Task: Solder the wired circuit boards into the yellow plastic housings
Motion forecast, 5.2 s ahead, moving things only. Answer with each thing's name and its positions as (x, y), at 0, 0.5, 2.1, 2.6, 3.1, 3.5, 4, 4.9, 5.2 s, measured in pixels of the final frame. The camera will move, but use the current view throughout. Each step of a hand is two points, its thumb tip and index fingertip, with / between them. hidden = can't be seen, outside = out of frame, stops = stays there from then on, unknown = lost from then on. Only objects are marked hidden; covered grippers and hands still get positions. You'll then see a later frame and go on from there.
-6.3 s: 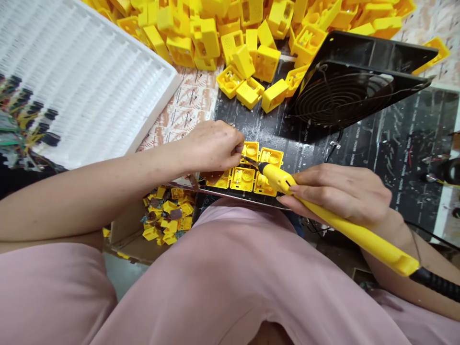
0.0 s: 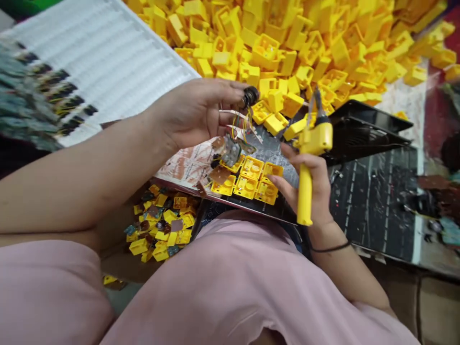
yellow soldering iron: (308, 161) (330, 157) (330, 191) (342, 201) (355, 211) (366, 220) (347, 229) (353, 234) (358, 226)
wired green and brown circuit board: hidden (283, 161) (289, 183) (281, 188) hidden hidden hidden hidden hidden
left hand: (244, 101)/(254, 98) (252, 134)/(242, 127) (307, 174)/(295, 175) (327, 152)/(292, 163) (252, 166)/(249, 169) (246, 159)/(248, 164) (261, 167)/(253, 172) stops
right hand: (269, 175)/(281, 164) (286, 165)/(301, 161) (291, 192)/(296, 195) unknown

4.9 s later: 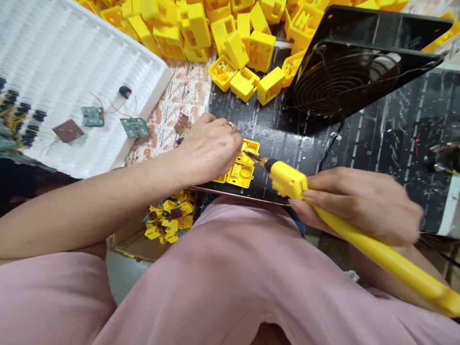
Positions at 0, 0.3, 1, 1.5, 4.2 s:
yellow soldering iron: (331, 216) (339, 205) (334, 198) (308, 202) (310, 228)
left hand: (234, 144)/(228, 155) (237, 144)/(228, 154) (232, 137)/(231, 142) (234, 136)/(230, 144) (231, 159)/(225, 170)
right hand: (290, 202)/(297, 205) (297, 190)/(304, 186) (298, 181)/(312, 170) (283, 183)/(292, 195) (280, 208)/(295, 222)

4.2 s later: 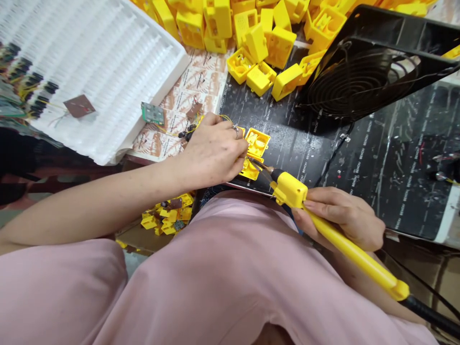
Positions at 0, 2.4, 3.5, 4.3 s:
yellow soldering iron: (318, 220) (324, 233) (361, 203) (273, 60)
wired green and brown circuit board: hidden (227, 127) (225, 123) (217, 169)
yellow plastic housing: (261, 79) (261, 79) (261, 79) (223, 95)
yellow plastic housing: (287, 81) (287, 81) (287, 81) (256, 93)
left hand: (240, 151)/(232, 162) (239, 159)/(230, 169) (239, 159)/(231, 167) (235, 85)/(233, 95)
right hand: (288, 201)/(303, 214) (283, 214)/(299, 220) (311, 217)/(358, 155) (253, 75)/(250, 77)

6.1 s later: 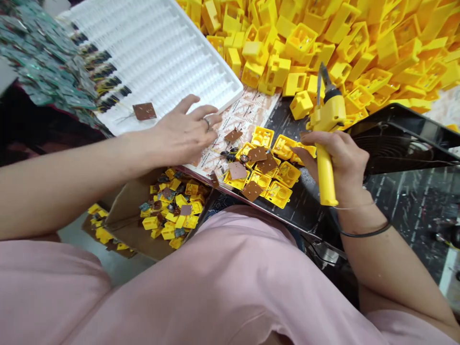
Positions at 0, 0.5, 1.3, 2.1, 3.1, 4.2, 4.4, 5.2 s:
yellow soldering iron: (326, 139) (272, 117) (454, 201) (372, 175) (286, 128) (305, 117) (291, 132) hidden
wired green and brown circuit board: (217, 132) (228, 132) hidden (235, 135) hidden hidden (234, 136) hidden
yellow plastic housing: (262, 138) (262, 138) (262, 138) (262, 138) (273, 147) (275, 149) (274, 148) (279, 153)
yellow plastic housing: (305, 152) (312, 154) (324, 157) stops
left hand: (202, 140)/(208, 145) (227, 133)/(236, 135) (251, 130)/(260, 131) (252, 118)/(253, 121) (229, 132)/(234, 137) (259, 123)/(258, 129) (250, 107)/(249, 114) (265, 147)/(264, 151)
right hand: (293, 150)/(295, 142) (260, 130)/(251, 123) outside (330, 181)/(335, 152) (281, 139)/(274, 134) (276, 137)/(269, 122) (279, 149)/(265, 136) unknown

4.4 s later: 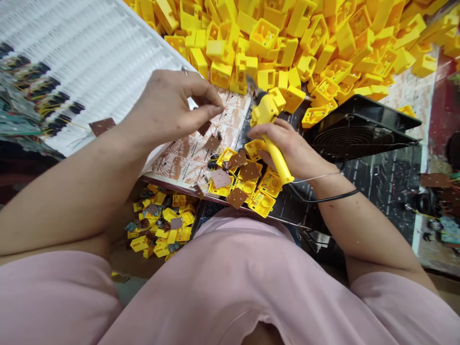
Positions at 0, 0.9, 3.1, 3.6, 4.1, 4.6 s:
yellow soldering iron: (269, 131) hidden (343, 190) (340, 193) (322, 194) (319, 193)
wired green and brown circuit board: (212, 144) hidden hidden (231, 159) stops
left hand: (223, 112)/(224, 117) (246, 149)/(246, 152) (246, 150)/(244, 152) (243, 142)/(243, 145) (246, 144)/(245, 148) (245, 146)/(243, 146)

